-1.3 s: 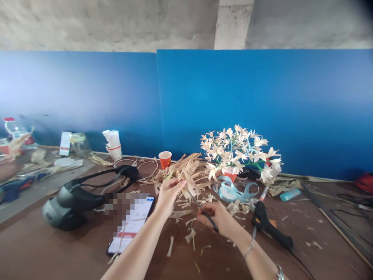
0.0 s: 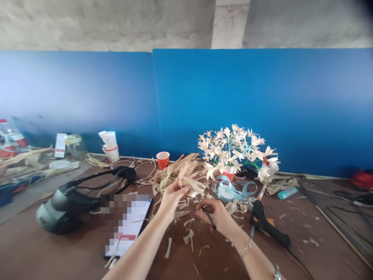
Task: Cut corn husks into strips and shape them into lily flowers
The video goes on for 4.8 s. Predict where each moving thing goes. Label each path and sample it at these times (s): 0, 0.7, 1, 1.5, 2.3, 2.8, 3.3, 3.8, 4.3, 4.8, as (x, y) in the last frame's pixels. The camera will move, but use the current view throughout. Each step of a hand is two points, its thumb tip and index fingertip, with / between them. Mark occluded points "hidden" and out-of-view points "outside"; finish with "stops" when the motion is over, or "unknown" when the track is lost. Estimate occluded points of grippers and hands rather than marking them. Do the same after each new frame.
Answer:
black-handled scissors: (205, 211) (204, 211) (212, 209) (209, 212) (209, 211) (214, 220) (214, 223) (211, 207) stops
small corn husk piece: (189, 184) (189, 184) (181, 181) (186, 185) (189, 186) (178, 186) (178, 181) (167, 184) hidden hidden
left hand: (190, 187)/(189, 187) (189, 186)/(188, 184) (181, 181)/(179, 179) (187, 186)/(184, 188) (191, 190)/(188, 191) (177, 185)/(175, 178) (174, 185)/(173, 181) (165, 183)/(169, 179) (168, 187)/(170, 179) (181, 180)/(180, 180)
right hand: (194, 215)/(199, 214) (194, 215)/(199, 213) (206, 218)/(207, 218) (205, 220)/(206, 221) (205, 220)/(207, 222) (210, 225)/(211, 217) (207, 228)/(211, 224) (206, 209)/(208, 208) stops

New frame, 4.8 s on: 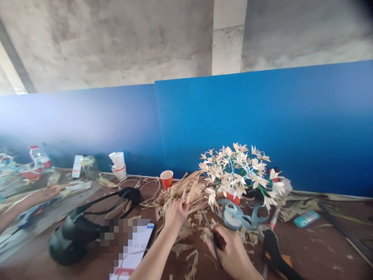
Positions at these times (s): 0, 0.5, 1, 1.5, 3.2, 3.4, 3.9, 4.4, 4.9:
black-handled scissors: (213, 236) (213, 235) (215, 236) (214, 235) (213, 232) (213, 232) (212, 232) (213, 233) (196, 215)
large dried corn husk: hidden hidden hidden hidden (191, 188) (190, 186) (178, 175) (169, 185) (173, 187)
left hand: (185, 203)/(185, 201) (184, 187)/(184, 187) (179, 176)/(178, 176) (180, 205)/(182, 205) (190, 194)/(186, 191) (189, 191)/(188, 189) (183, 176)/(181, 177) (174, 179)/(173, 175) (175, 190)/(172, 187)
right hand: (209, 239)/(210, 238) (210, 238)/(210, 236) (210, 236)/(209, 229) (212, 235)/(210, 227) (216, 236)/(210, 228) (215, 235)/(210, 228) (211, 236)/(210, 230) (209, 234)/(207, 223) (190, 213)/(192, 207)

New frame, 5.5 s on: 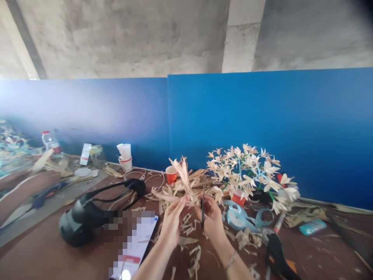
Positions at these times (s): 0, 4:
large dried corn husk: (184, 183) (170, 138)
left hand: (186, 200)/(189, 201) (180, 150)/(176, 154)
right hand: (195, 207)/(199, 198) (200, 213)/(200, 215)

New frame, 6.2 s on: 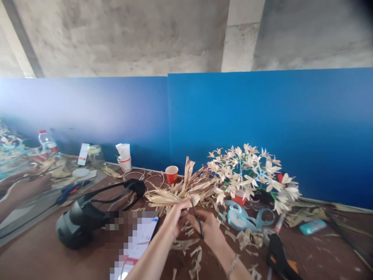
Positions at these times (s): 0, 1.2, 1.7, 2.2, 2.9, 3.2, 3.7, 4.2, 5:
black-handled scissors: (198, 220) (195, 219) (193, 217) (195, 208) (199, 202) (198, 202) (199, 203) (198, 205) (187, 214)
large dried corn husk: (170, 200) hidden (166, 198) (178, 194) (190, 187) (189, 189) (190, 184) (181, 187) (180, 191)
right hand: (186, 217)/(187, 222) (185, 216)/(187, 226) (184, 215)/(188, 223) (194, 203)/(192, 195) (201, 203)/(197, 192) (201, 201)/(197, 191) (201, 202)/(197, 193) (202, 205)/(196, 194) (192, 219)/(189, 214)

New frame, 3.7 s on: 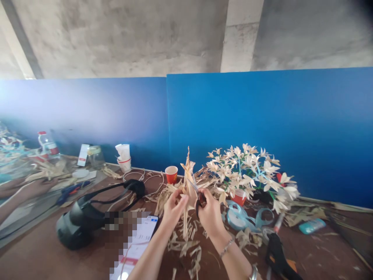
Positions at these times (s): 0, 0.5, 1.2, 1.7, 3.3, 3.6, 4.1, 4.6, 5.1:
black-handled scissors: (198, 203) (197, 205) (187, 214) (201, 214) (199, 219) (205, 214) (208, 209) (209, 222) (209, 236)
large dried corn husk: (189, 184) (181, 187) (180, 192) (179, 195) (175, 199) (182, 194) (187, 197) (183, 194) (187, 198)
right hand: (200, 202)/(196, 193) (202, 205)/(195, 194) (191, 219)/(189, 214) (200, 212)/(197, 206) (187, 217)/(192, 224) (194, 213)/(196, 211) (199, 208)/(202, 200) unknown

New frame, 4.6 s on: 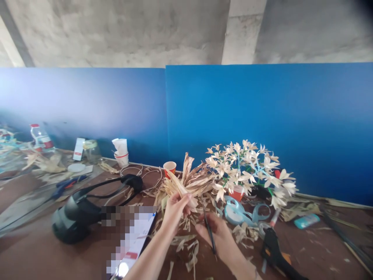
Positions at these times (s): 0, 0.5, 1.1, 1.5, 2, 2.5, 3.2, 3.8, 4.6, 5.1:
black-handled scissors: (207, 216) (207, 230) (208, 230) (208, 231) (210, 231) (208, 232) (209, 232) (210, 234) (213, 240) (211, 241)
large dried corn husk: (181, 190) (185, 193) stops
left hand: (191, 194)/(189, 200) (197, 198)/(194, 204) stops

